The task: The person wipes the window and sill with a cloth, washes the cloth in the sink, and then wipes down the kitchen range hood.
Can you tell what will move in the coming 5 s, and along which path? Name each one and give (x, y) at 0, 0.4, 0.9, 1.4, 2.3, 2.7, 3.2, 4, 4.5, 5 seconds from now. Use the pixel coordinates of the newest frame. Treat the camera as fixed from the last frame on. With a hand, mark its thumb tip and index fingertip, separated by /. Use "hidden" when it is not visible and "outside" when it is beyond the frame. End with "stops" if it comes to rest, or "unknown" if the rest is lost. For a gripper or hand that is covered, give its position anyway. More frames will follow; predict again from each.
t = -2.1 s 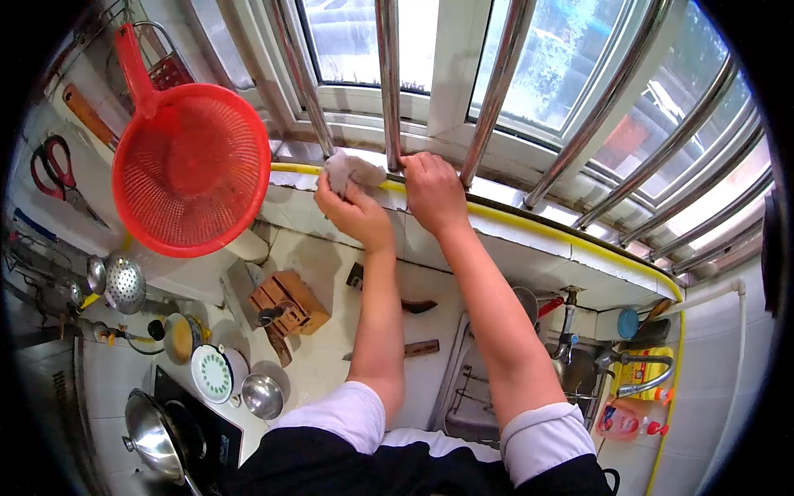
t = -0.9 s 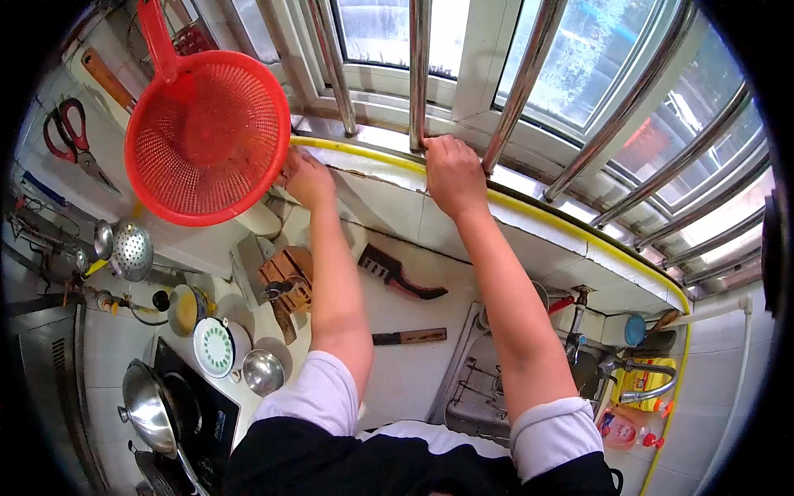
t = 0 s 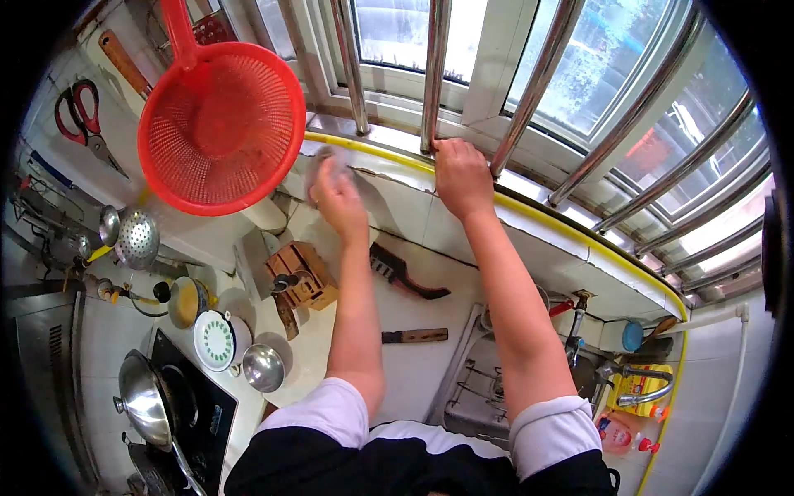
grey-pink cleaning cloth: (325, 170) (311, 155) (402, 188) (378, 148) (486, 63) outside (478, 9) (471, 61) (508, 86) (524, 127)
white-framed sliding window pane: (591, 64) (591, 64) (591, 64) (591, 64) (591, 64) (591, 64) (591, 64) (625, 33) (659, 63) (674, 76)
left hand: (330, 177)/(320, 164) (329, 151)/(321, 150) (395, 182)/(394, 165) (397, 161)/(399, 143) (495, 82)/(505, 72) outside (502, 28)/outside (478, 73)/(470, 56) (521, 92)/(521, 91) (517, 149)/(520, 129)
right hand: (442, 155)/(440, 148) (443, 153)/(442, 147) (442, 155)/(441, 149) (443, 158)/(441, 150) (640, 195)/(634, 170) (636, 88)/(672, 70) (633, 82)/(654, 90) (632, 81)/(649, 97) stops

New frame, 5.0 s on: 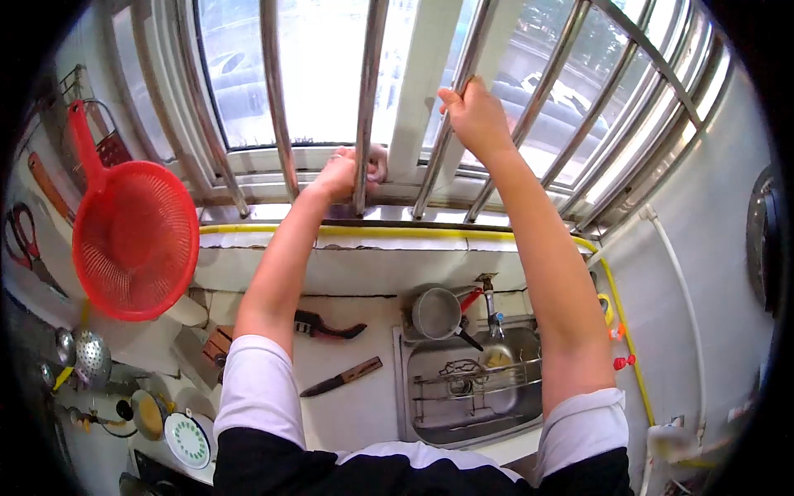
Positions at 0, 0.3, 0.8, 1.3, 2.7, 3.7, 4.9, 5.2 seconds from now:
grey-pink cleaning cloth: (375, 162) (343, 163) (367, 165) (334, 150) (418, 179) (405, 178) (415, 162) (414, 184)
white-framed sliding window pane: (486, 64) (484, 66) (484, 66) (484, 66) (511, 48) (561, 77) stops
left hand: (373, 183)/(372, 166) (350, 172)/(349, 171) (356, 173)/(356, 170) (332, 153)/(330, 145) (440, 183)/(381, 142) (406, 160)/(393, 156) (417, 167)/(423, 155) (434, 187)/(414, 161)
right hand: (440, 91)/(461, 96) (441, 90)/(458, 99) (442, 91)/(462, 96) (439, 93)/(459, 99) (423, 115)/(393, 94) (465, 109)/(447, 99) (449, 123)/(444, 118) (478, 168)/(459, 147)

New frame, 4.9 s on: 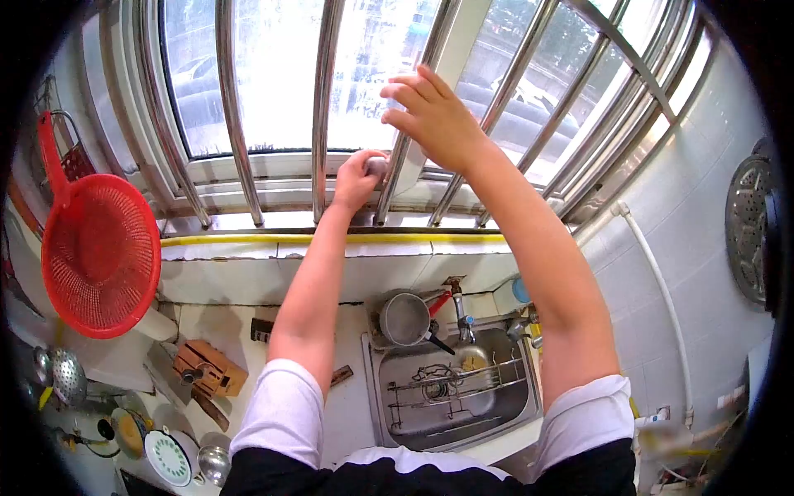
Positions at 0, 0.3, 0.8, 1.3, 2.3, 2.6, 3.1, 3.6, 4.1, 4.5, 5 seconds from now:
grey-pink cleaning cloth: (376, 166) (375, 188) (385, 186) (377, 203) (372, 167) (373, 171) (370, 171) (368, 174) (359, 174) (307, 213) (325, 172)
left hand: (378, 171)/(384, 158) (395, 191)/(375, 164) (393, 196)/(396, 173) (377, 215)/(378, 178) (361, 155)/(360, 150) (377, 176)/(376, 171) (373, 179)/(375, 168) (365, 178)/(366, 174) (357, 177)/(354, 170) (287, 202)/(278, 188) (321, 183)/(333, 173)
right hand: (408, 124)/(402, 119) (439, 169)/(419, 149) (406, 149)/(402, 145) (427, 164)/(411, 148) (457, 158)/(456, 144) (456, 157)/(457, 145) (455, 160)/(459, 153) (454, 160)/(454, 154) (452, 166)/(455, 163) (447, 169)/(451, 165) (446, 171)/(449, 168)

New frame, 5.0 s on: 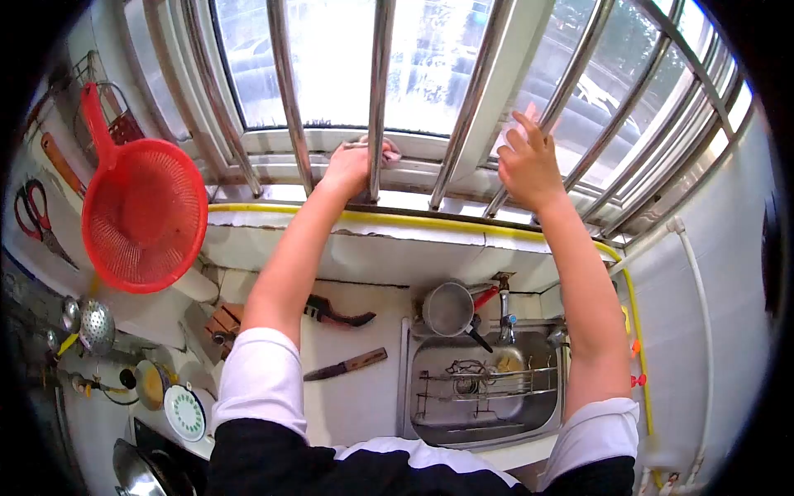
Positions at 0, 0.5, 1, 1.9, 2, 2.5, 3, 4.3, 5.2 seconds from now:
grey-pink cleaning cloth: (382, 151) (331, 145) (328, 171) (255, 145) (254, 144) (273, 145) (317, 139) (310, 193) (313, 193)
left hand: (377, 162)/(390, 153) (355, 146)/(348, 144) (316, 178)/(318, 165) (272, 144)/(249, 138) (276, 142)/(258, 141) (311, 147)/(302, 149) (317, 140)/(317, 139) (324, 203)/(317, 199) (330, 206)/(319, 192)
right hand: (505, 161)/(508, 159) (507, 165)/(510, 162) (502, 185)/(499, 173) (365, 121)/(384, 120) (365, 121)/(384, 120) (364, 121)/(383, 121) (364, 121)/(382, 122) (441, 119)/(508, 116) (448, 132)/(502, 113)

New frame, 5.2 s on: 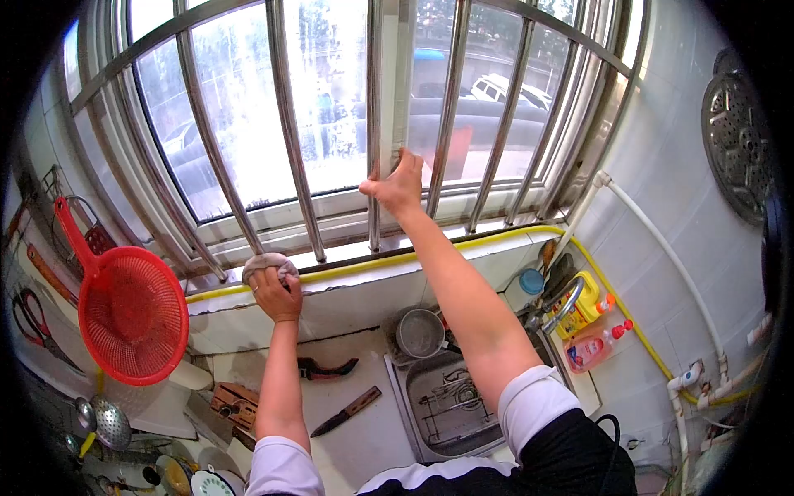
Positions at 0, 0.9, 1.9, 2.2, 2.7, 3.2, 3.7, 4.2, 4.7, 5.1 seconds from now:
grey-pink cleaning cloth: (269, 267) (270, 267) (268, 268) (268, 268) (288, 262) (293, 266) (243, 263) (253, 282) (253, 296) (363, 286)
white-framed sliding window pane: (474, 89) (407, 91) (400, 93) (389, 105) (340, 126) (335, 176) stops
left hand: (287, 274)/(274, 264) (290, 276)/(278, 269) (288, 277)/(277, 271) (289, 276)/(277, 269) (317, 270)/(310, 263) (307, 283)/(304, 277) (244, 265)/(237, 266) (234, 297)/(232, 295) (255, 294)/(245, 294) (364, 291)/(359, 281)
right hand: (365, 182)/(406, 150) (339, 190)/(330, 175) (284, 193)/(348, 165) (297, 194)/(343, 164) (291, 199)/(301, 193) (360, 295)/(338, 278) (423, 382)/(397, 372) (436, 401)/(411, 387) (463, 416)/(442, 402) (493, 405)/(478, 394)

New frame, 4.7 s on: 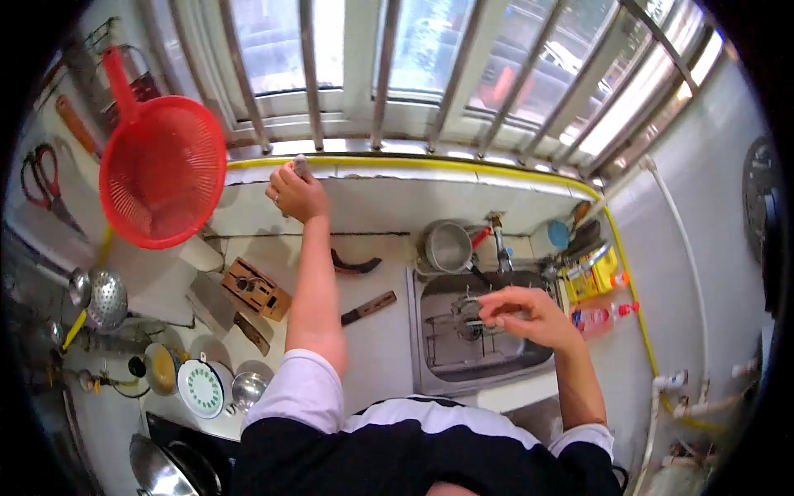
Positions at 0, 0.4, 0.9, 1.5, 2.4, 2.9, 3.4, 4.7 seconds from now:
grey-pink cleaning cloth: (299, 170) (413, 183) (419, 335) (494, 298) (475, 310) (497, 306) (492, 300) hidden
metal wire rack: (481, 322) (481, 322) (481, 322) (481, 322) (481, 322) (481, 322) (496, 313) (480, 343)
left hand: (301, 169)/(292, 166) (413, 188)/(410, 176) (414, 298)/(418, 308) (515, 305)/(508, 298) (464, 324)/(466, 319) (495, 307)/(495, 299) (493, 313)/(495, 294) (475, 394)/(493, 383)
right hand: (498, 323)/(483, 302) (514, 328)/(504, 313) (555, 335)/(554, 321) (536, 305)/(541, 292) (532, 307)/(537, 294) (532, 321)/(536, 299) (511, 306)/(515, 290) (506, 336)/(511, 328)

